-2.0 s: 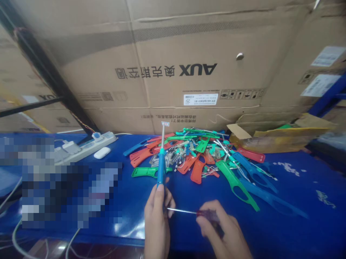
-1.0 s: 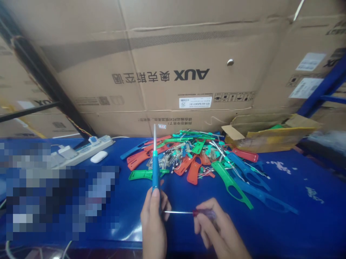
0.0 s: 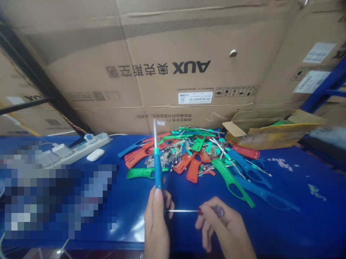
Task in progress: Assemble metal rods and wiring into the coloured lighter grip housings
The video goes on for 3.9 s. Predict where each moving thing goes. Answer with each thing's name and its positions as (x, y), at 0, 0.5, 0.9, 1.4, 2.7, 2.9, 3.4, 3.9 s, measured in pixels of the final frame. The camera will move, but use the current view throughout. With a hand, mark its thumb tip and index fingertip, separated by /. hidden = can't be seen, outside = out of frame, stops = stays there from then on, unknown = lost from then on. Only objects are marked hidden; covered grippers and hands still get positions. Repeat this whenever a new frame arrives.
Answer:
left hand: (159, 187)/(168, 200) (159, 187)/(168, 191) (159, 187)/(167, 202) (158, 188)/(166, 203) (156, 186)/(165, 184) (154, 185)/(164, 184) (157, 184)/(166, 182) (157, 185)/(168, 186)
right hand: (201, 203)/(199, 219) (200, 202)/(201, 221) (202, 203)/(196, 208) (196, 201)/(204, 221) (198, 215)/(197, 216) (195, 210)/(192, 217) (195, 212)/(195, 217) (195, 210)/(192, 213)

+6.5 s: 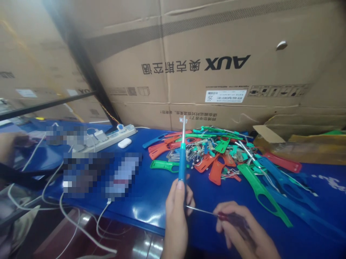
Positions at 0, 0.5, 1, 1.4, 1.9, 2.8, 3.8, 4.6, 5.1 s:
blue lighter with metal nozzle: (182, 165) (183, 165) (184, 166) (184, 165) (185, 165) (189, 165) (196, 167) (193, 167) (200, 165)
red-handled screwdriver: (217, 214) (217, 214) (217, 214) (217, 215) (217, 214) (220, 220) (213, 224) (237, 193) (233, 191)
left hand: (181, 178)/(190, 178) (181, 178)/(192, 178) (182, 178)/(192, 179) (181, 179)/(192, 180) (182, 178)/(192, 179) (185, 178)/(195, 186) (194, 184)/(200, 186) (207, 190)/(190, 174) (201, 191)/(195, 175)

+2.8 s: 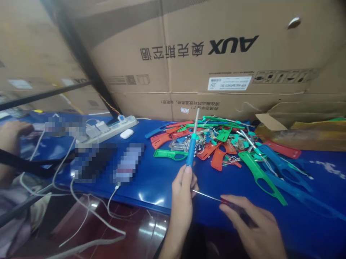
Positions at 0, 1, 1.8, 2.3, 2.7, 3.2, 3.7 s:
blue lighter with metal nozzle: (191, 153) (198, 153) (195, 154) (202, 152) (259, 159) (279, 172) (282, 172)
red-handled screwdriver: (221, 201) (214, 204) (237, 178) (233, 176) (239, 178) stops
left hand: (188, 164)/(197, 171) (197, 169)/(202, 172) (209, 174)/(192, 161) (204, 175)/(197, 162) (227, 202)/(223, 176) (224, 191)/(227, 181) (227, 194)/(232, 189)
right hand: (220, 203)/(217, 200) (219, 207)/(212, 206) (241, 180)/(232, 176) (238, 176)/(230, 166) (260, 172)/(249, 170) (281, 183)/(282, 200) (287, 182)/(283, 200)

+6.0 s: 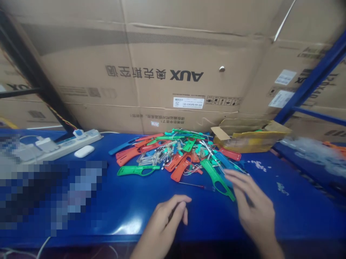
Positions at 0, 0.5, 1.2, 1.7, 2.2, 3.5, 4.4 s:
red lighter housing half: (129, 153) (129, 153) (134, 146) (126, 137) (152, 148) (178, 202) (179, 200)
left hand: (184, 203)/(192, 201) (148, 176)/(151, 169) (137, 152)/(137, 152) (127, 140)/(127, 137) (151, 146)/(152, 150) (159, 123)/(159, 123) (184, 159)/(186, 151)
right hand: (231, 186)/(221, 180) (206, 206)/(200, 192) (207, 203)/(205, 191) (207, 201)/(206, 191) (210, 199)/(209, 187) (183, 208)/(179, 194) (206, 141)/(205, 143)

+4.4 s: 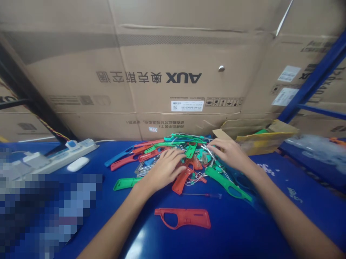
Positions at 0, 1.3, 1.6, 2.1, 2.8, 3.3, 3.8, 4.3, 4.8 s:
metal rod with white wires: (208, 150) (206, 148) (198, 159) (195, 164) (192, 160) (194, 161) (193, 156) (189, 152) (186, 149)
left hand: (186, 169)/(188, 159) (187, 163)/(192, 153) (197, 171)/(199, 158) (191, 160)/(194, 155) (189, 165)/(194, 154) (192, 166)/(197, 158) (189, 160)/(192, 154) (181, 155)/(184, 152) (179, 154)/(183, 150)
right hand: (209, 147)/(208, 149) (212, 141)/(220, 157) (203, 150)/(213, 165) (198, 158)/(211, 171) (198, 165)/(195, 158) (199, 163)/(200, 161) (201, 162)/(197, 154) (204, 157)/(200, 155) (203, 153)/(198, 152)

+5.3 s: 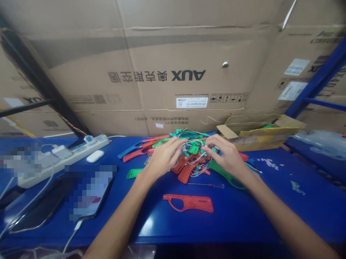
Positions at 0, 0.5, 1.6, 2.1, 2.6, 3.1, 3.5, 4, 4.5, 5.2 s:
metal rod with white wires: (187, 143) (159, 195) (161, 197) (162, 199) (163, 199) (163, 200) (163, 200) (164, 201) (165, 201) (167, 198)
left hand: (181, 147)/(188, 141) (162, 198)/(172, 188) (164, 198)/(171, 194) (165, 200)/(170, 199) (164, 200)/(171, 199) (165, 201)/(170, 200) (165, 200)/(170, 200) (166, 202)/(171, 201) (166, 202)/(170, 202) (166, 203)/(176, 192)
right hand: (204, 149)/(205, 151) (195, 199)/(186, 197) (189, 204)/(185, 208) (194, 204)/(186, 206) (199, 207)/(187, 205) (198, 210)/(188, 203) (194, 211)/(191, 201) (193, 195)/(189, 200) (186, 190)/(187, 193) (182, 184)/(177, 185)

